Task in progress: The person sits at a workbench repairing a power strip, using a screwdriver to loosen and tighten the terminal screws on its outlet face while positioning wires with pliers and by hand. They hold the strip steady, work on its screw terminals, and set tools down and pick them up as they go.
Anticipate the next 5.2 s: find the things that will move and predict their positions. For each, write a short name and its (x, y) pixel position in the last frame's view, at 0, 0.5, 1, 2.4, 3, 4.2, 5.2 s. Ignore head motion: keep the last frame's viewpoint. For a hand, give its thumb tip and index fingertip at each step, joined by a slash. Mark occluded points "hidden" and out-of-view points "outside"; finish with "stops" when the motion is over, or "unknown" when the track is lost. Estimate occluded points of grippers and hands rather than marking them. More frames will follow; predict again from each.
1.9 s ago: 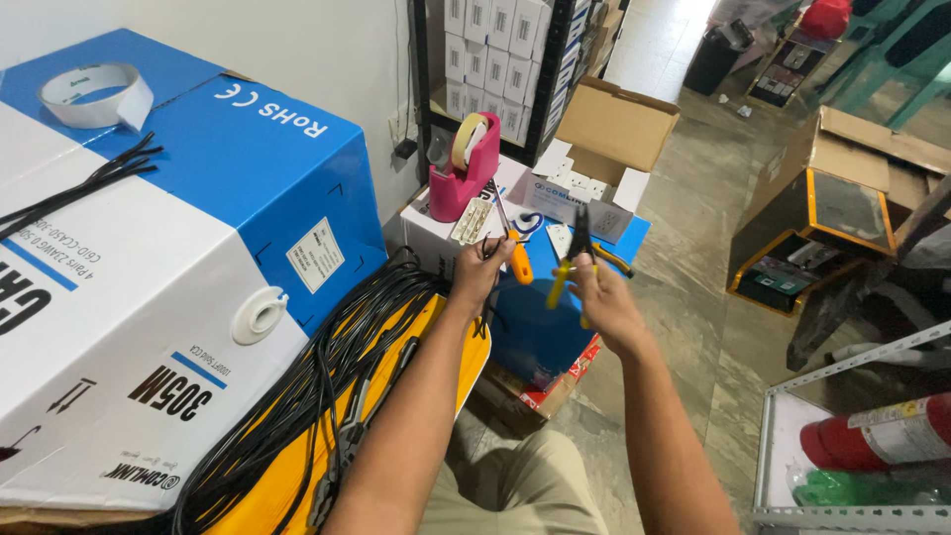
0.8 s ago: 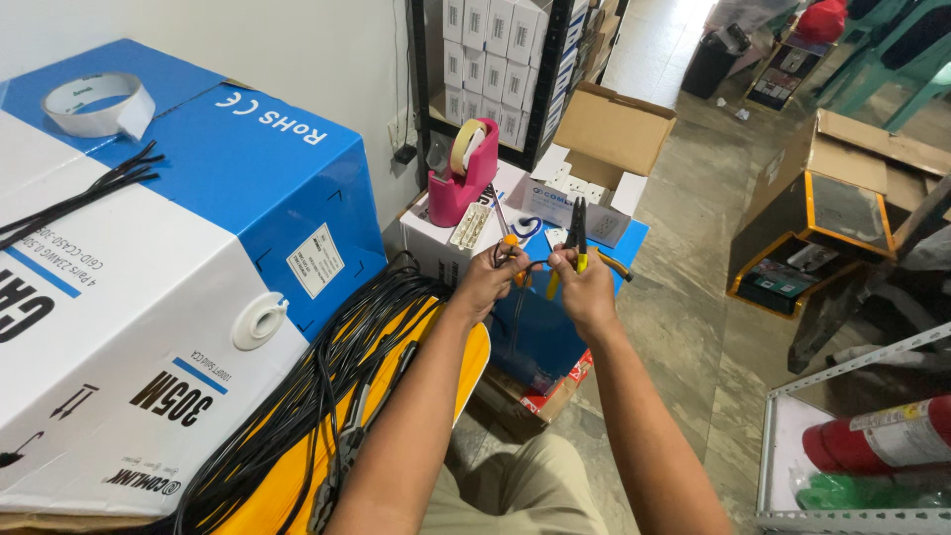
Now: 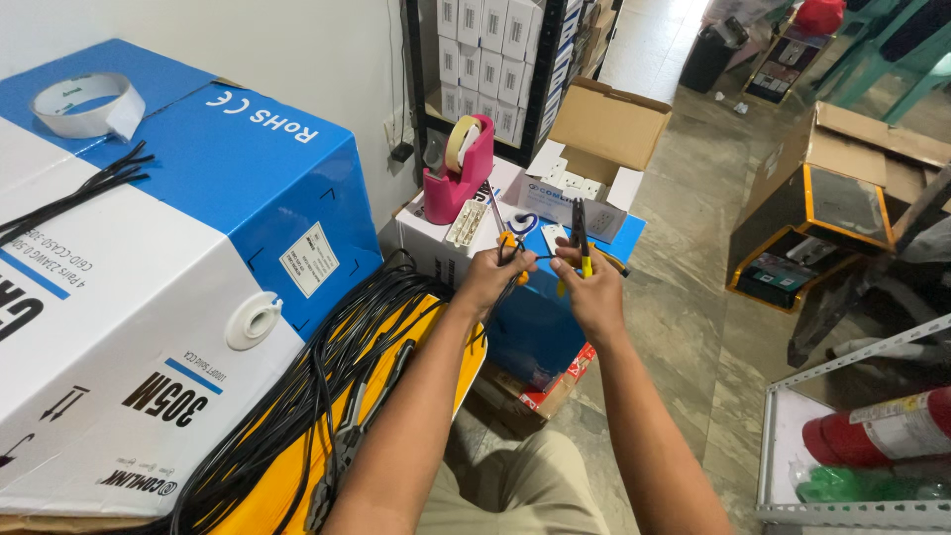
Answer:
yellow-handled wire stripper: (580, 250) (568, 251) (546, 288) (544, 283) (542, 284) (547, 288) (557, 280)
bunch of short black wires: (508, 259) (503, 258) (487, 283) (478, 284) (477, 283) (488, 276) (493, 249)
left hand: (531, 255)/(532, 261) (527, 256)/(523, 257) (513, 251)/(503, 258) (509, 254)/(508, 258) (507, 254)/(509, 256) (512, 254)/(513, 260) (514, 244)/(511, 232)
right hand: (554, 261)/(558, 253) (557, 246)/(548, 256) (541, 284)/(533, 297) (536, 285)/(541, 298) (533, 287)/(542, 293) (534, 289)/(542, 285) (544, 284)/(541, 266)

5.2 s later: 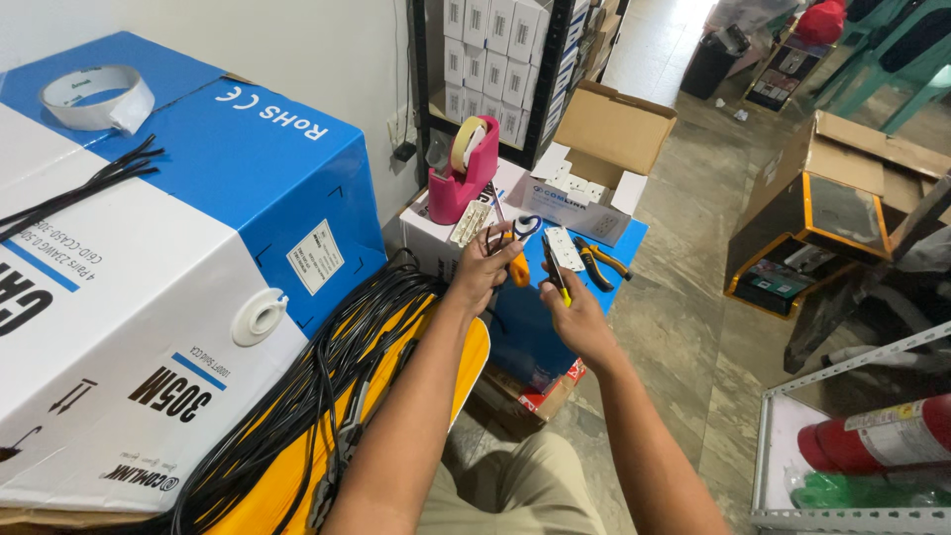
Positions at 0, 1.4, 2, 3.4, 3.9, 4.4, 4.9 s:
yellow-handled wire stripper: (559, 282) (544, 284) (545, 284) (545, 282) (548, 281) (576, 271) (550, 281)
left hand: (516, 246)/(513, 233) (518, 248)/(520, 243) (515, 246)/(516, 240) (521, 252)/(521, 247) (524, 248)/(524, 242) (500, 239)/(499, 248) (500, 243)/(501, 249)
right hand: (546, 286)/(543, 268) (535, 286)/(530, 276) (534, 286)/(532, 276) (536, 280)/(538, 300) (536, 280)/(545, 268) (568, 280)/(592, 253) (529, 294)/(545, 264)

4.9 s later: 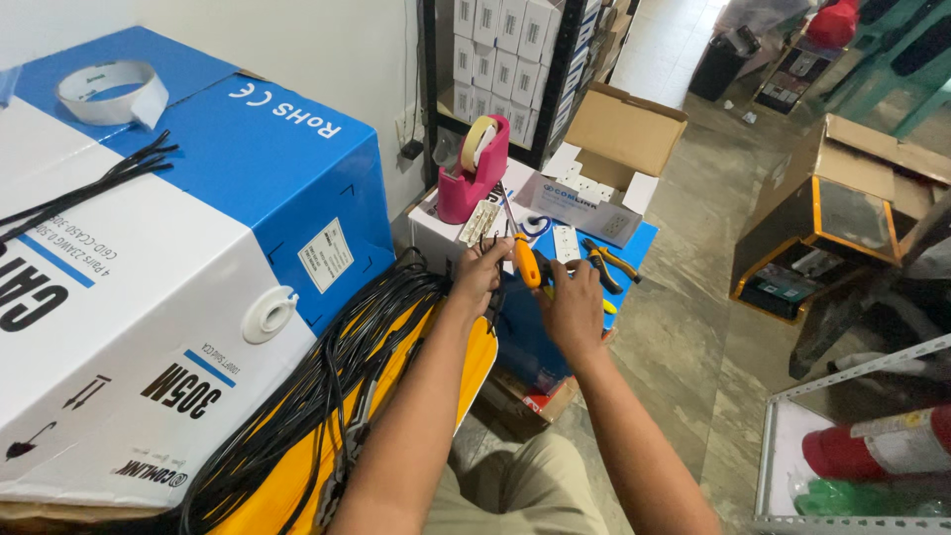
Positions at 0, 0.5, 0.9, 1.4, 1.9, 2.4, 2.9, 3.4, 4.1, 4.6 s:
bunch of short black wires: (487, 254) (490, 257) (494, 258) (495, 257) (509, 260) stops
left hand: (507, 243)/(508, 249) (513, 246)/(509, 260) (516, 249)/(513, 262) (518, 250)/(514, 261) (525, 255)/(530, 258) (533, 255)/(534, 258) stops
right hand: (536, 294)/(552, 265) (538, 295)/(545, 268) (540, 301)/(556, 276) (552, 276)/(567, 259) (540, 265)/(544, 261) (544, 264)/(550, 259) (551, 259)/(550, 264) (546, 255)/(544, 264) (549, 260)/(547, 266) (549, 263)/(550, 267)

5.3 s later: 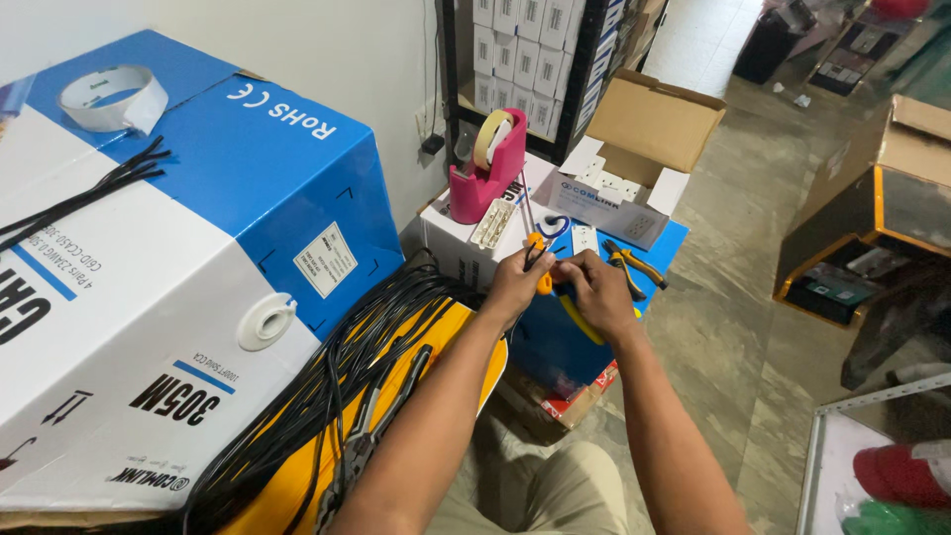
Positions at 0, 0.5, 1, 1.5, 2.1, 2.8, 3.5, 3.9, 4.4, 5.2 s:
left hand: (551, 256)/(553, 262) (546, 257)/(552, 259) (548, 257)/(549, 262) (549, 257)/(555, 255) (552, 257)/(554, 259) (555, 262)/(560, 262) (558, 262)/(560, 258) (558, 264)/(561, 263) (558, 267)/(559, 264) (527, 242)/(537, 238)
right hand: (567, 267)/(566, 267) (579, 258)/(572, 255) (557, 253)/(559, 257) (559, 253)/(568, 258) (565, 263)/(571, 261) (561, 265)/(574, 270) (574, 265)/(574, 265) (561, 265)/(574, 269) (561, 269)/(573, 278) (543, 356)/(541, 345)

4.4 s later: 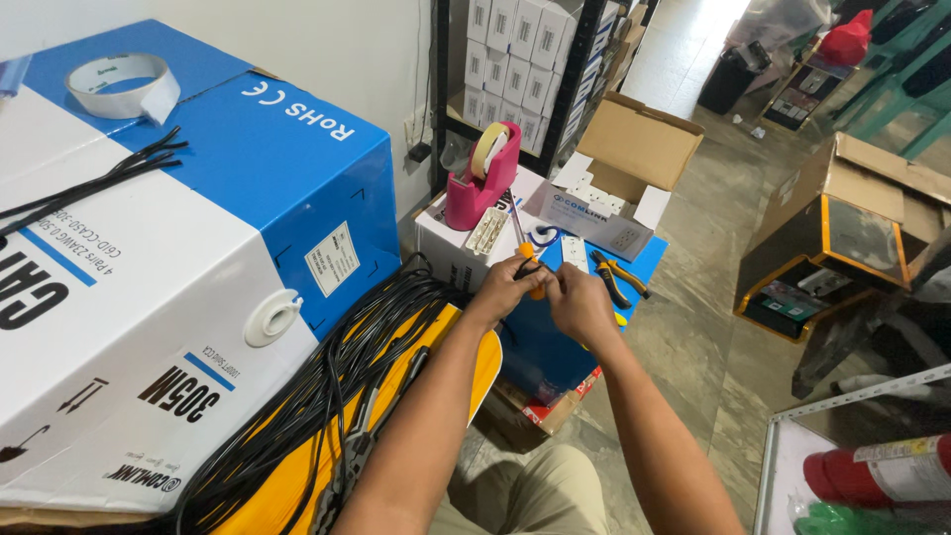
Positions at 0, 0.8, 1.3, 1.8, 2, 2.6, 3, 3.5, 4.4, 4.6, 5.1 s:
bunch of short black wires: (525, 269) (502, 263) (513, 265) (517, 257) (514, 260) (514, 262) (515, 263) (515, 266) (516, 272) (515, 272) (512, 264)
left hand: (542, 277)/(543, 274) (514, 251)/(524, 247) (522, 253)/(527, 247) (534, 262)/(532, 258) (535, 263)/(532, 262) (532, 260)/(529, 269) (535, 261)/(539, 266) (536, 265)/(539, 272) (536, 269)/(536, 281) (536, 268)/(533, 281) (531, 259)/(530, 260)
right hand: (547, 278)/(558, 287) (526, 362)/(524, 352) (551, 284)/(569, 291) (545, 253)/(540, 254) (552, 253)/(545, 254) (548, 257)/(544, 258) (550, 257)/(545, 261) (549, 263)/(544, 265) (546, 266)/(542, 271) (545, 268)/(541, 272) (540, 272)/(536, 266)

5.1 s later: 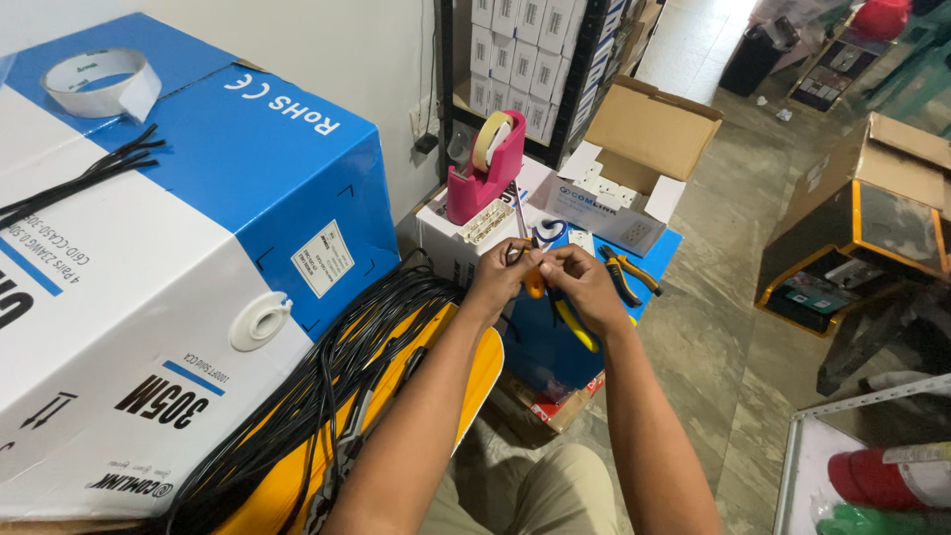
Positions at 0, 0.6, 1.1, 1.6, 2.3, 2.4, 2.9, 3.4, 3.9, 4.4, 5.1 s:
left hand: (538, 253)/(537, 254) (544, 257)/(547, 256) (549, 264)/(553, 261) (550, 267)/(550, 269) (548, 268)/(549, 263) (547, 269)/(550, 264) (549, 268)/(549, 262) (546, 264)/(547, 260) (543, 263)/(547, 257) (545, 264)/(546, 259) (537, 258)/(540, 261)

